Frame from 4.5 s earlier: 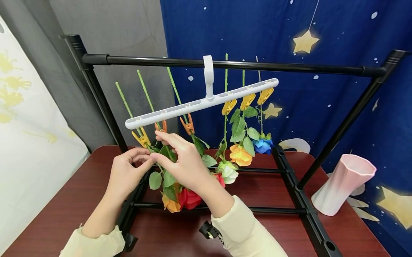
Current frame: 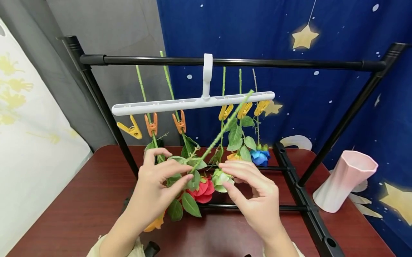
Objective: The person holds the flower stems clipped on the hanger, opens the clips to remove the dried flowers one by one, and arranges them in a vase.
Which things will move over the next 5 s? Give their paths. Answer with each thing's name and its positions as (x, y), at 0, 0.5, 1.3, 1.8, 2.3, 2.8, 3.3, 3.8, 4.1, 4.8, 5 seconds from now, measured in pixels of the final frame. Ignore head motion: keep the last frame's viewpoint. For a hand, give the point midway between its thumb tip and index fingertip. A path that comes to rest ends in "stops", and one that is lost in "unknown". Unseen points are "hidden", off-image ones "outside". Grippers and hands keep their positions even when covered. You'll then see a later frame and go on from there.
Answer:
large yellow rose with stem: (183, 182) (199, 195) (195, 197) (201, 196) (202, 198) (213, 194) (235, 181) (264, 162) (279, 153) (302, 146) (313, 141)
red rose with stem: (161, 158) (161, 158) (161, 158) (161, 158) (161, 158) (161, 158) (169, 162) stops
left hand: (189, 176) (207, 191) (207, 192) (208, 185) (173, 164) (153, 157) (155, 157) (156, 155) (159, 155) stops
right hand: (219, 177) (220, 180) (214, 185) (224, 180) (235, 179) (252, 172) (273, 162) (299, 152) (312, 147) (326, 146) (334, 145)

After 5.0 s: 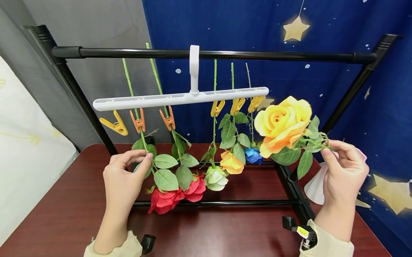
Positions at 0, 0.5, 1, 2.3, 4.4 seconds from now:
large yellow rose with stem: (303, 140) (337, 143) hidden (369, 134) (360, 124)
right hand: (323, 144) (341, 146) unknown

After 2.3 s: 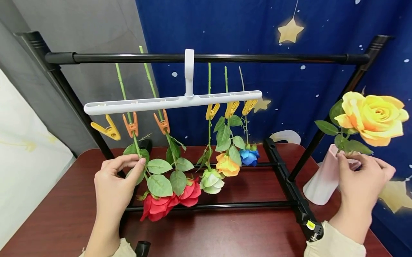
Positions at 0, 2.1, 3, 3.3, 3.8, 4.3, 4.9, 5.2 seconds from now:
large yellow rose with stem: (357, 133) (348, 124) (337, 136) (341, 138) (333, 143) stops
right hand: (343, 153) (353, 109) (341, 129) (341, 132) (337, 144) (295, 146) (239, 150) (219, 149)

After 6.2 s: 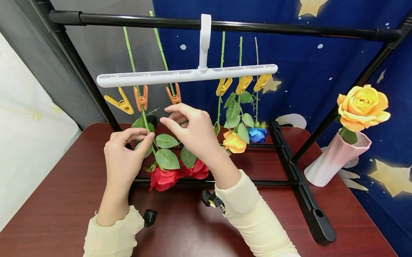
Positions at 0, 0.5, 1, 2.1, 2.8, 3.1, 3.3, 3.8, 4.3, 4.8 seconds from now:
red rose with stem: (150, 138) (150, 139) (152, 140) (147, 146) (131, 161) (121, 170) (111, 178) (92, 191) (97, 194) (134, 180)
left hand: (146, 132) (147, 132) (147, 135) (144, 141) (129, 158) (119, 169) (110, 178) (87, 194) (95, 198) (130, 189)
right hand: (159, 116) (143, 103) (135, 101) (136, 101) (133, 101) (135, 104) (138, 107) (148, 125) (179, 147) (200, 167)

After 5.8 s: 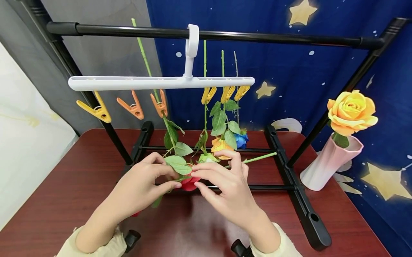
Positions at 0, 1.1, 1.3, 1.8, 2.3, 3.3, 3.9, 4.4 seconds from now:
red rose with stem: (174, 182) (187, 184) (187, 183) (191, 182) (208, 172) (271, 141) (290, 125) (326, 122)
left hand: (175, 186) (186, 187) (180, 177) (156, 153) (155, 141) (170, 136) stops
right hand: (190, 182) (192, 181) (195, 181) (208, 177) (231, 165) (293, 138) (309, 124) (339, 130)

